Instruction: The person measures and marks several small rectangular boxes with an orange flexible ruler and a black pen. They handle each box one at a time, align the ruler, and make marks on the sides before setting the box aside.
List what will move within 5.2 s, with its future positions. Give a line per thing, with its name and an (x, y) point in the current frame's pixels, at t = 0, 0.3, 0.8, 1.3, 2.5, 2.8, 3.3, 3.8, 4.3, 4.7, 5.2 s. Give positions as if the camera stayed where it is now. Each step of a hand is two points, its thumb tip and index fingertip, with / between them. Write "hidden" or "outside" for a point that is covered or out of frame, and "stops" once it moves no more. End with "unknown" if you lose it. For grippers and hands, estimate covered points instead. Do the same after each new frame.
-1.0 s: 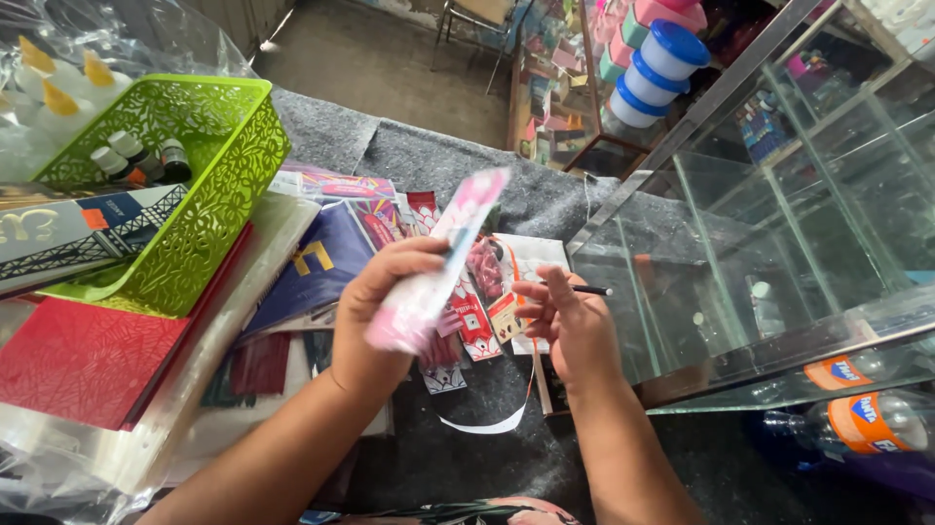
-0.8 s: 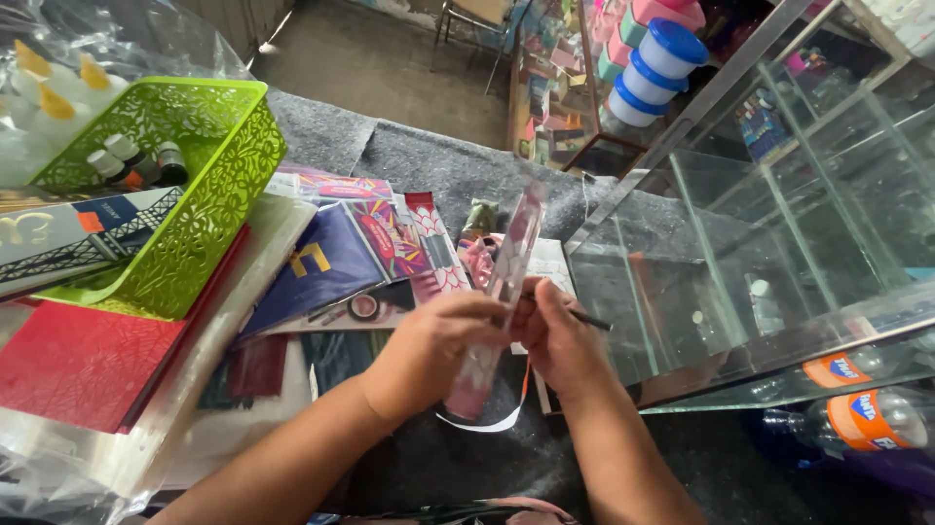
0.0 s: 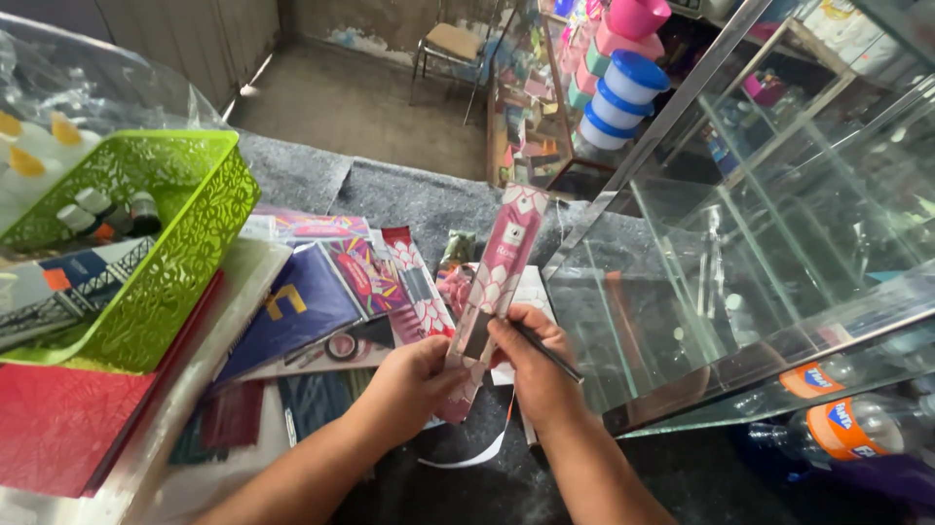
long pink incense packet: (489, 302) (483, 300) (477, 302) (469, 300) (391, 259) (388, 262) (385, 268) (384, 272) (385, 268) (387, 263) (413, 242)
black pen: (545, 350) (539, 358) (532, 353) (538, 354) (466, 300) (460, 307) (451, 312) (457, 310) (467, 308) (463, 310) (479, 296)
left hand: (469, 374)/(465, 377) (471, 366)/(478, 363) (459, 365)/(473, 367) (460, 363)/(475, 358) (391, 327)/(393, 338) (395, 331)/(392, 345) (400, 339)/(392, 345) (399, 336)/(380, 346) (395, 334)/(387, 345) (397, 334)/(386, 340) (410, 361)/(421, 345)
right hand: (492, 324)/(492, 319) (485, 331)/(486, 323) (484, 329)/(480, 323) (488, 328)/(480, 318) (404, 287)/(411, 291) (398, 300)/(409, 301) (391, 309)/(407, 313) (393, 308)/(397, 309) (398, 301)/(416, 317) (399, 302)/(411, 311) (417, 275)/(421, 282)

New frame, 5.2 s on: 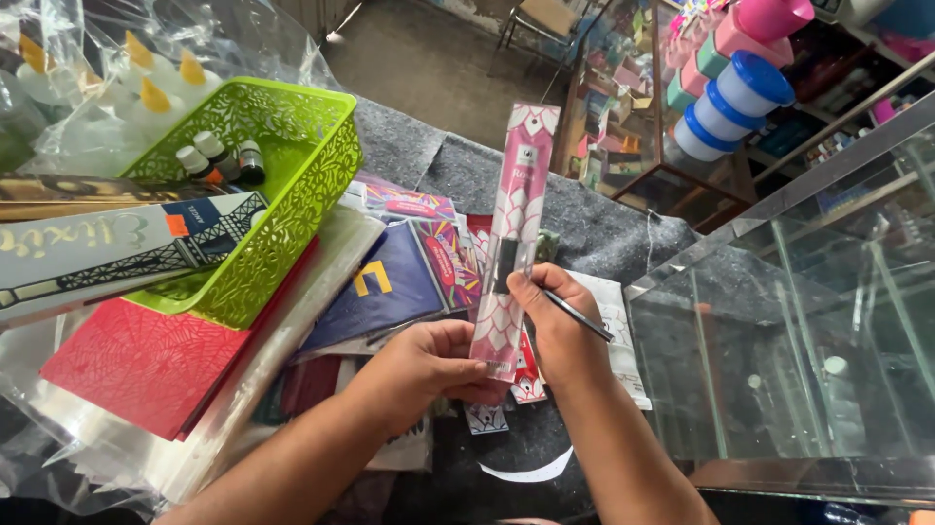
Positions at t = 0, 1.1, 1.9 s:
long pink incense packet: (514, 242) (501, 241) (459, 315)
black pen: (574, 314) (566, 326) (582, 340)
left hand: (491, 367)/(502, 351) (503, 369)/(501, 364) (465, 342)/(432, 275)
right hand: (512, 278)/(514, 285) (496, 302)/(508, 294) (570, 314)/(579, 298)

